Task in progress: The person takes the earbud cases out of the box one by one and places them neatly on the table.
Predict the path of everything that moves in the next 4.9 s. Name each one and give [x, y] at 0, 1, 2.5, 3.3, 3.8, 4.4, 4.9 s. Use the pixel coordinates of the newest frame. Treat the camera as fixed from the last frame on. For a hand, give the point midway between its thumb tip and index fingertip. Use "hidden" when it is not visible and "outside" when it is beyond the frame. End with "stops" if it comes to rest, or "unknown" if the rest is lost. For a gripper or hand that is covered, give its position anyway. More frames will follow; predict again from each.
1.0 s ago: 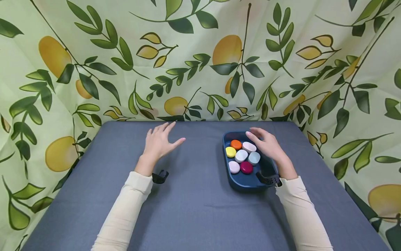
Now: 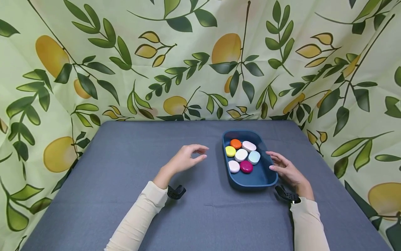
white oval earbud case: [241, 155] [242, 155] [243, 151] [218, 143] [208, 146] stops
left hand: [210, 154] [248, 156] [246, 153] [220, 144] [210, 147] [210, 147] [211, 144]

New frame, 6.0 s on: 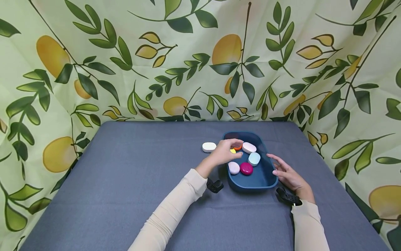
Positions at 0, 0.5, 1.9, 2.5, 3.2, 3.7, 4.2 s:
light blue oval earbud case: [254, 159] [254, 159] [257, 157] [253, 152] [242, 149] [221, 148] [203, 148]
left hand: [246, 150] [259, 155] [260, 160] [257, 154] [246, 151] [224, 150] [206, 150]

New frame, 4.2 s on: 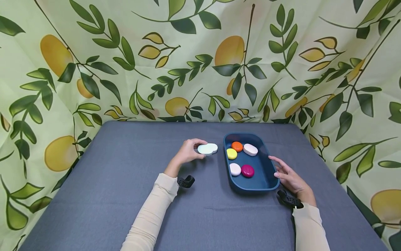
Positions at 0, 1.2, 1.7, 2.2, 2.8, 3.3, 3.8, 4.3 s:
light blue oval earbud case: [205, 149] [196, 148] stops
left hand: [208, 151] [198, 149] [198, 145] [215, 147] [244, 161] [262, 171] [260, 170] [255, 172]

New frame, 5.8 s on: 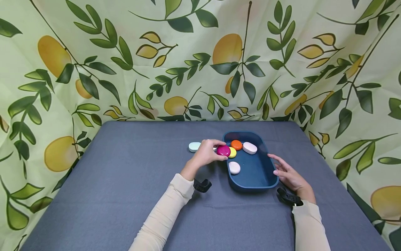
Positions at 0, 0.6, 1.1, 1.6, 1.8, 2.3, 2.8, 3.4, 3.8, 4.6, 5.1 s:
magenta round earbud case: [224, 151] [202, 147] [187, 145] [181, 146] [180, 146] stops
left hand: [229, 152] [206, 148] [192, 145] [185, 146] [185, 146] [185, 148] [185, 147] [192, 144] [205, 148] [244, 165] [244, 169]

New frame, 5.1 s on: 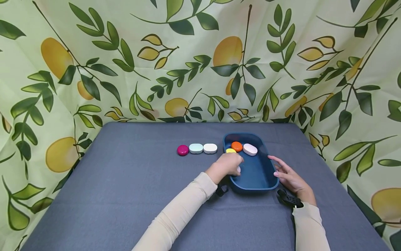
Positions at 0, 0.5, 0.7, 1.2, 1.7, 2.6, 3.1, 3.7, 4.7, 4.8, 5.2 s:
pale pink round earbud case: [238, 169] [240, 168] [241, 162] [225, 152] [217, 155] [214, 158] [214, 159] hidden [213, 159] stops
left hand: [244, 171] [243, 170] [245, 165] [231, 153] [221, 157] [218, 160] [218, 159] [230, 149] [252, 148] [253, 148] [254, 151]

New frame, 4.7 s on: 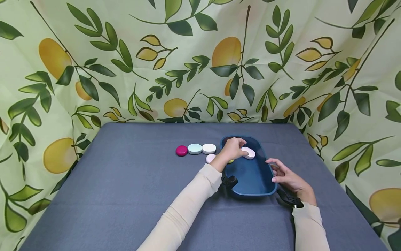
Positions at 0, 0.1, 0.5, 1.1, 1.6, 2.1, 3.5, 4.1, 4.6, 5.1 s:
pale pink oval earbud case: [249, 153] [249, 153] [249, 153] [250, 157] [252, 157] [252, 150] [209, 153] [200, 158] stops
left hand: [251, 149] [251, 149] [253, 152] [251, 157] [254, 157] [255, 151] [211, 155] [202, 160] [199, 161] [199, 161]

